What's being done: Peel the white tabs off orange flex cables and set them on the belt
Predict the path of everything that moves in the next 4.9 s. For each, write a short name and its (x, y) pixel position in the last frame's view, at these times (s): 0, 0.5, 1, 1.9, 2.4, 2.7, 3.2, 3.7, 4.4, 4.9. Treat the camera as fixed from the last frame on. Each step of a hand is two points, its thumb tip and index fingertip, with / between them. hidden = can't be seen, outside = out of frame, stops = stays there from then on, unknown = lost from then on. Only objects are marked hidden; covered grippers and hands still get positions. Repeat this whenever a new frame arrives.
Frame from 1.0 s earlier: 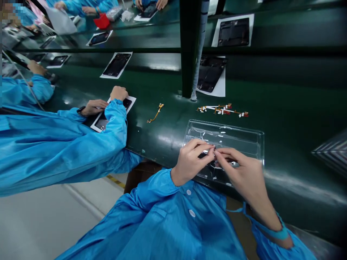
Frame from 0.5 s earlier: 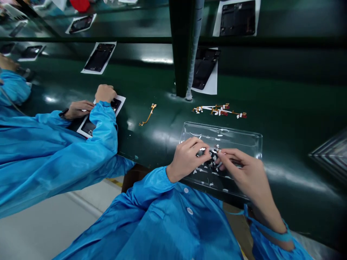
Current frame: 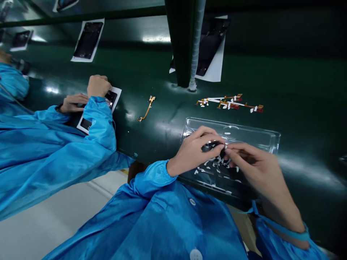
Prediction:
orange flex cable: (225, 146) (227, 148) (226, 148) (223, 146) (230, 156) (245, 157) (246, 163) (239, 156) (235, 156) (226, 150)
left hand: (223, 146)/(225, 141) (224, 151)/(226, 145) (222, 152)/(222, 150) (211, 133)/(210, 132) (230, 156)/(230, 155) (212, 147)/(212, 148) (245, 166)/(243, 163) (237, 159)/(237, 159) (233, 158)/(233, 158) (229, 155)/(227, 153)
right hand: (227, 153)/(224, 149) (230, 151)/(225, 150) (229, 154)/(225, 152) (231, 163)/(228, 158) (232, 164)/(228, 160) unknown

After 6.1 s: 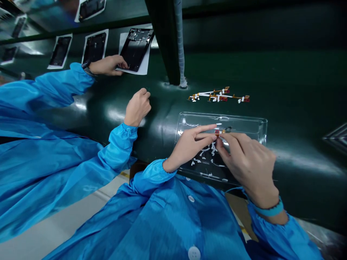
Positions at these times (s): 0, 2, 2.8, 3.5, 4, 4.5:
orange flex cable: (219, 133) (149, 117) stops
orange flex cable: (234, 97) hidden (218, 98) (215, 100) (227, 99) (242, 136)
right hand: (222, 144)/(221, 136) (159, 106)/(166, 106) (219, 100)/(223, 98) (212, 100)/(218, 101) (225, 98)/(228, 99) (246, 137)/(243, 129)

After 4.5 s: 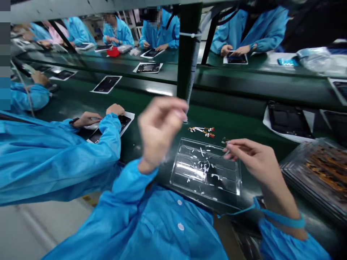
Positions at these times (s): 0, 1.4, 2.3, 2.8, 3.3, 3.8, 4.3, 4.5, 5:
orange flex cable: (227, 147) (212, 163) (212, 162) (210, 159) (212, 163) (214, 168) (221, 169) (220, 164) (215, 164)
left hand: (182, 124)/(183, 119) (206, 158)/(211, 159) (204, 159)/(205, 161) (202, 153)/(205, 155) (207, 159)/(209, 157) (208, 164)/(208, 166) (216, 169)/(217, 166) (214, 168)/(216, 168) (213, 167)/(215, 166)
right hand: (228, 147)/(227, 146) (214, 166)/(214, 167) (214, 165)/(214, 167) (214, 170)/(215, 168) (216, 169)/(214, 168) (216, 171)/(216, 172) unknown

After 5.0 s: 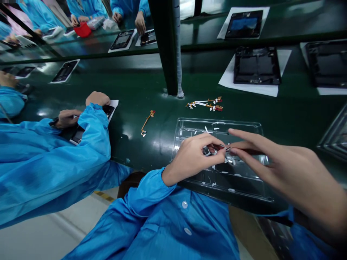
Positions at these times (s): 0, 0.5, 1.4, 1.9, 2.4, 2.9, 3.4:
orange flex cable: (226, 148) (218, 147) (212, 136) (212, 138) (206, 141) (162, 129) (148, 118)
left hand: (223, 151)/(225, 150) (224, 151)/(216, 151) (213, 142)/(212, 129) (211, 146)/(211, 124) (207, 145)/(214, 123) (160, 133)/(167, 121) (148, 138)/(151, 135)
right hand: (236, 152)/(230, 132) (225, 149)/(229, 149) (222, 150)/(220, 141) (217, 150)/(216, 145) unknown

